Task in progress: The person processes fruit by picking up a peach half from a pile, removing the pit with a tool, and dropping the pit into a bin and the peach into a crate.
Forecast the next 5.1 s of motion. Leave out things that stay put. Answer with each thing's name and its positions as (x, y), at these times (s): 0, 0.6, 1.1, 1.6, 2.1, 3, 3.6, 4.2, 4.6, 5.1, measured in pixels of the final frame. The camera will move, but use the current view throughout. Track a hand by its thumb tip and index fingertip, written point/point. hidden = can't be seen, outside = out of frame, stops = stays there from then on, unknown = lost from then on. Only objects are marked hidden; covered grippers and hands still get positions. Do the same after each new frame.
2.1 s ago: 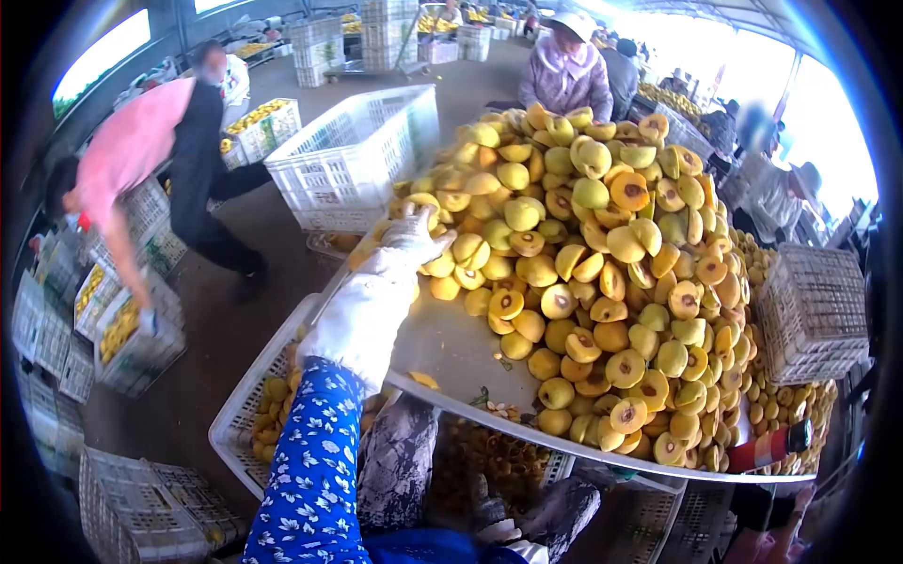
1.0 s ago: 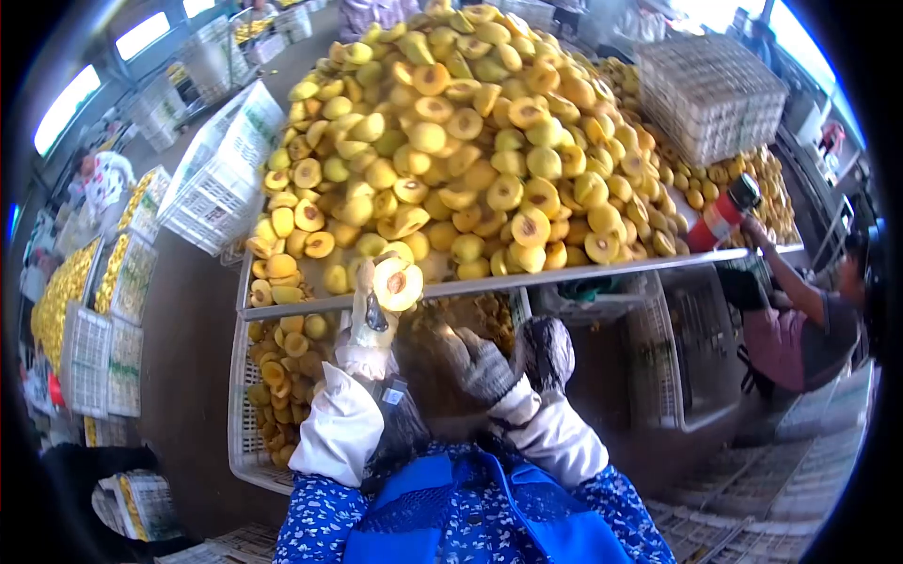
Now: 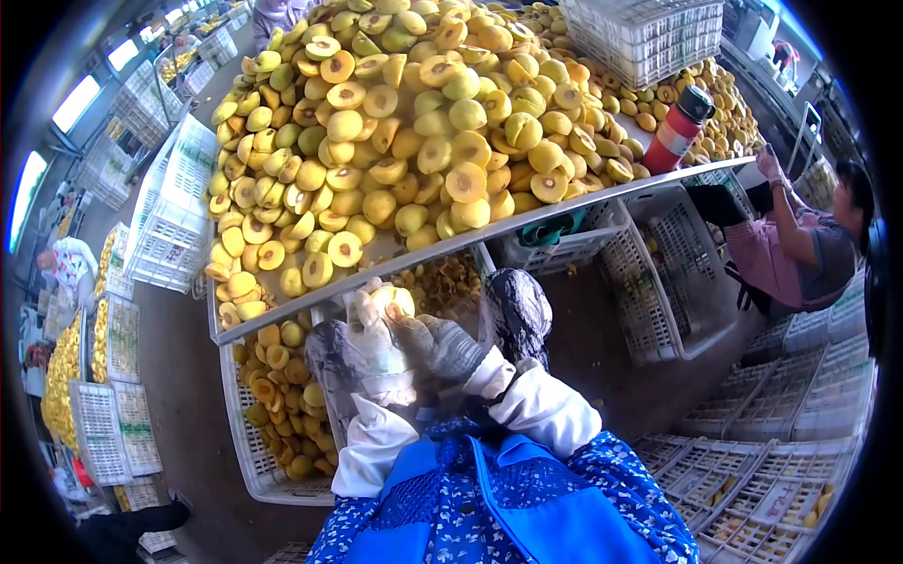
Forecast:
metal pitting tool: (398, 319) (430, 356) (412, 350) (410, 344) (420, 321) (398, 329) (401, 328) (401, 329) (403, 334) (408, 347)
yellow peach half: (392, 303) (428, 332) (359, 325) hidden hidden hidden hidden hidden hidden hidden
yellow peach half: (317, 269) (317, 269) (317, 269) (317, 269) (310, 271) (389, 316) (397, 315) (396, 317) (399, 319) (407, 330)
left hand: (364, 294)/(379, 282) (422, 317)/(432, 316) (325, 311)/(350, 298) (328, 279)/(301, 252) (302, 260)/(301, 255) (365, 307)/(381, 297) (375, 306)/(385, 298) (383, 315)/(382, 302) (373, 310)/(385, 300) (393, 315)/(406, 310)
right hand: (405, 342)/(395, 326) (437, 349)/(445, 373) (423, 345)/(419, 372) (413, 344)/(420, 368) (420, 340)/(411, 327) (411, 357)/(400, 338) (418, 369)/(405, 332) (414, 347)/(405, 340) (412, 369)/(400, 331) (413, 345)/(415, 367)

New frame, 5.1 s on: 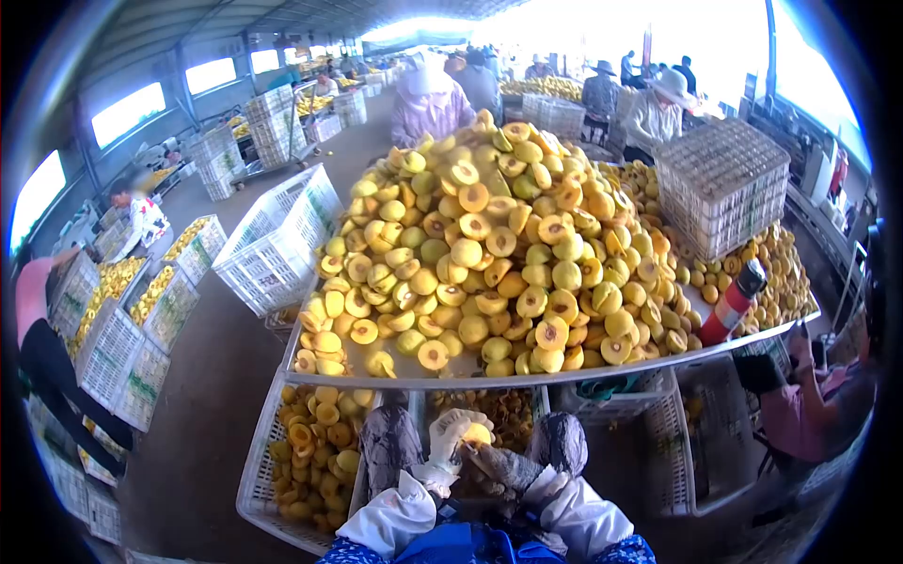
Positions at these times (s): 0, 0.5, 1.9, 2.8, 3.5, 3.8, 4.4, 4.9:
metal pitting tool: (470, 448) (469, 458) (483, 432) (466, 436) (464, 440) (473, 432) (467, 419) (464, 433)
yellow peach half: (433, 355) (433, 355) (438, 363) (466, 424) hidden hidden hidden hidden
yellow peach half: (411, 343) (411, 343) (411, 343) (411, 343) (411, 343) (412, 336) (450, 399) (460, 419)
left hand: (468, 420)/(479, 420) (483, 414)/(489, 422) (426, 345)/(441, 351) (451, 402)/(468, 412) (387, 369)/(375, 352) (432, 352)/(409, 323) (456, 396)/(454, 382) (444, 409)/(456, 404)
right hand: (475, 448)/(469, 466) (471, 453)/(456, 469) (481, 440)/(473, 439) (472, 439)/(463, 449) (470, 439)/(464, 461) (481, 432)/(473, 449) (471, 436)/(463, 431) (463, 444)/(460, 436)

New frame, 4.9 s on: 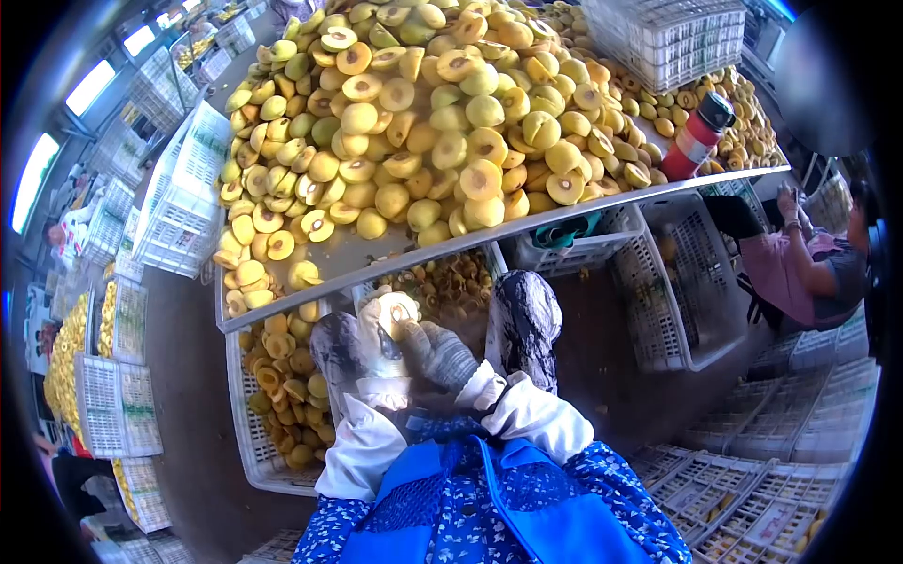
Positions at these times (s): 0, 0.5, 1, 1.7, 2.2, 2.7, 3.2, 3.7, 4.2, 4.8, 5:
metal pitting tool: (405, 326) (418, 330) (421, 327) (431, 339) (440, 353) (407, 349) (421, 379) (415, 334) (418, 315) (399, 322) (403, 329)
yellow peach half: (397, 310) (414, 313) (419, 314) (415, 327) (421, 343) (400, 324) (415, 343) hidden hidden hidden hidden
yellow peach half: (302, 275) (302, 275) (302, 275) (302, 275) (302, 275) (302, 275) (302, 275) (302, 275) (316, 266) (386, 309) (390, 317)
left hand: (372, 305)/(386, 294) (394, 296)/(404, 297) (405, 293)/(412, 290) (383, 299)/(400, 307) (399, 302)/(426, 329) (380, 307)/(398, 308) (371, 307)/(424, 322) (287, 273)/(259, 261) (288, 252)/(317, 243) (355, 290)/(387, 287) (355, 290)/(394, 298)
right hand: (407, 339)/(403, 330) (423, 351)/(413, 336) (428, 342)/(420, 334) (433, 345)/(445, 341) (439, 362)/(454, 354) (417, 346)/(409, 377) (427, 362)/(425, 398) (418, 335)/(418, 360) (418, 324)/(412, 329) (408, 335)/(401, 321) (408, 342)/(410, 334)

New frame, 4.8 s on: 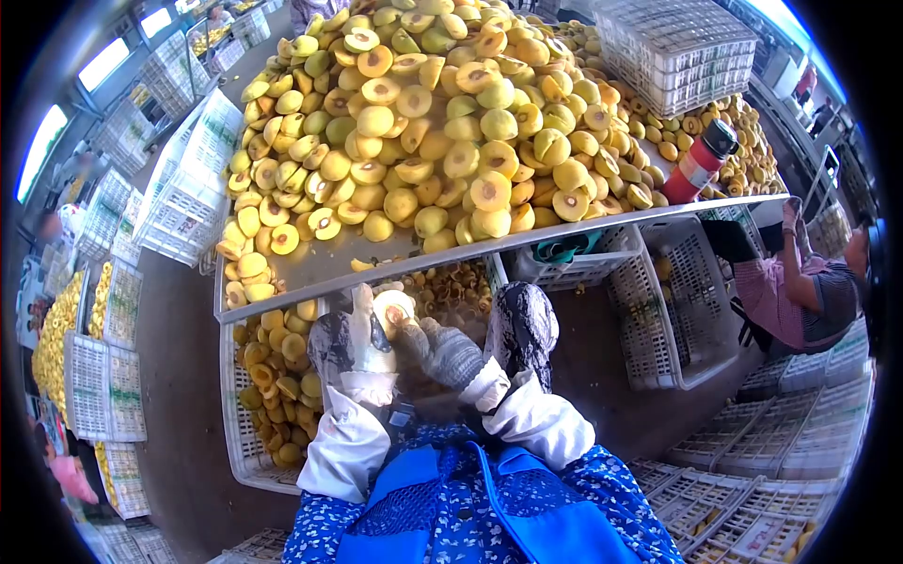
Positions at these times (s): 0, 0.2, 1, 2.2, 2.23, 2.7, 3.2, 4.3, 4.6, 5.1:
metal pitting tool: (404, 324) (407, 332) (422, 358) (392, 322) (394, 324) (381, 324) (392, 334) (427, 343) (419, 338) (415, 297)
yellow peach half: (394, 310) (396, 318) (391, 331) hidden hidden hidden hidden hidden hidden hidden
yellow peach half: (284, 238) (284, 238) (284, 238) (319, 280) (325, 285) (368, 310) (354, 316) hidden hidden hidden
yellow peach half: hidden hidden (245, 271) (245, 271) (245, 271) (245, 271) (245, 271) (245, 271) (248, 263) (355, 272)
left hand: (365, 288)/(396, 288) (365, 289)/(401, 300) (357, 300)/(390, 309) (289, 269)/(325, 262) (300, 273)/(330, 265) (339, 301)/(364, 291) (331, 298)/(342, 300) (248, 315)/(227, 313) (279, 279)/(253, 269) (335, 268)/(359, 255)
right hand: (411, 338)/(404, 323) (411, 345)/(412, 337) (432, 338)/(407, 345) (400, 334)/(392, 326) (400, 333)/(393, 325) (395, 344)/(386, 328) (389, 352)/(388, 340) (422, 372)/(426, 352) (419, 355)/(422, 357) (422, 317)/(416, 318)

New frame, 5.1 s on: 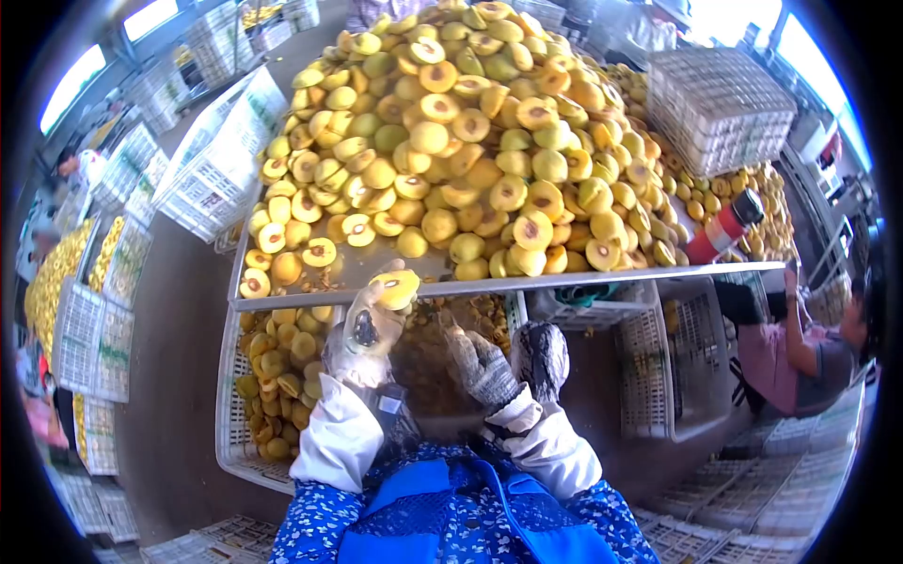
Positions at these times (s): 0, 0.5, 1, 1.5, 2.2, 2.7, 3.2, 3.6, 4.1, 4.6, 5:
metal pitting tool: (449, 324) (449, 344) (442, 350) (448, 366) (457, 389) (447, 378) (450, 376) (439, 384) (431, 367) (425, 347) (422, 344)
yellow peach half: (394, 289) (437, 338) (445, 341) (445, 354) (453, 387) (449, 357) (460, 360) (426, 352) hidden hidden hidden
yellow peach half: (298, 233) (298, 233) (298, 233) (298, 233) (298, 233) (298, 233) (298, 233) (298, 233) (278, 259) (304, 275) (416, 334)
left hand: (375, 283)/(400, 273) (409, 306)/(438, 306) (411, 315)/(441, 321) (421, 321)/(447, 336) (469, 342)/(473, 369) (425, 319)/(448, 341) (439, 315)/(461, 344) (387, 316)/(433, 328) (295, 272)/(279, 248) (289, 270)/(303, 256) (388, 314)/(412, 305)
right hand: (454, 345)/(446, 344) (457, 364)/(455, 358) (448, 369)/(442, 359) (460, 372)/(463, 372) (463, 398)/(451, 389) (464, 371)/(440, 379) (461, 379)/(442, 390) (446, 396)/(432, 387) (432, 396)/(432, 381) (429, 361)/(422, 360) (433, 363)/(425, 355)

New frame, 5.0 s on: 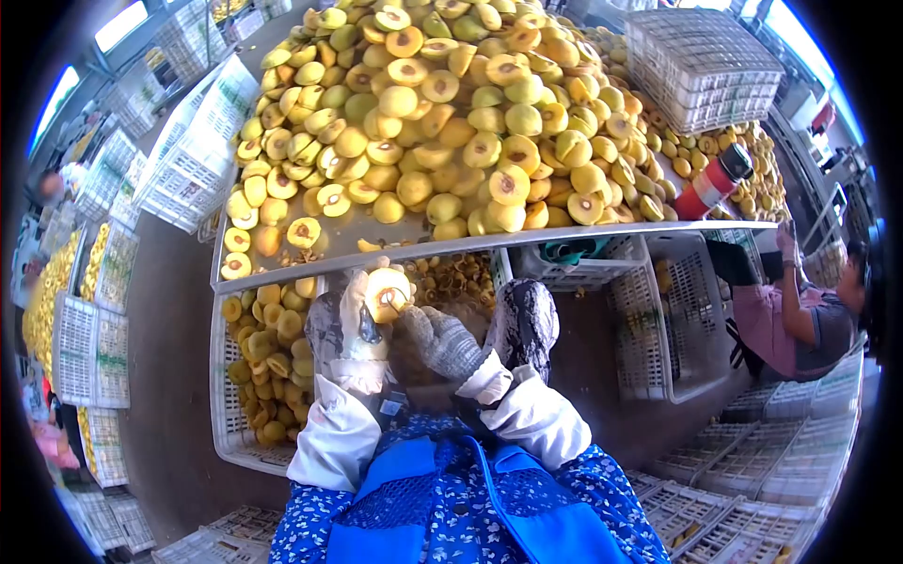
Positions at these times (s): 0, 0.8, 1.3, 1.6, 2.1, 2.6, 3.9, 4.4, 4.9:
metal pitting tool: (399, 306) (428, 322) (433, 346) (427, 354) (413, 317) (402, 305) (437, 316) (429, 283) (415, 290)
yellow peach half: (388, 293) (383, 300) (394, 327) (415, 327) (359, 295) (375, 292) hidden hidden hidden
yellow peach half: (303, 233) (303, 233) (303, 233) (303, 233) (303, 233) (303, 233) (329, 231) (399, 268) (406, 278)
left hand: (359, 276)/(384, 265) (394, 280)/(398, 281) (419, 321)/(421, 319) (405, 300)/(420, 303) (329, 273)/(356, 271) (328, 273)/(376, 265) (300, 216)/(342, 215) (359, 245)/(401, 249) (365, 260)/(405, 263)
right hand: (411, 325)/(403, 318) (410, 349)/(409, 333) (436, 358)/(427, 366) (438, 331)/(412, 350) (421, 328)/(408, 329) (411, 322)/(404, 321) (435, 322)/(431, 316) (440, 298)/(437, 292) (424, 308)/(423, 300)

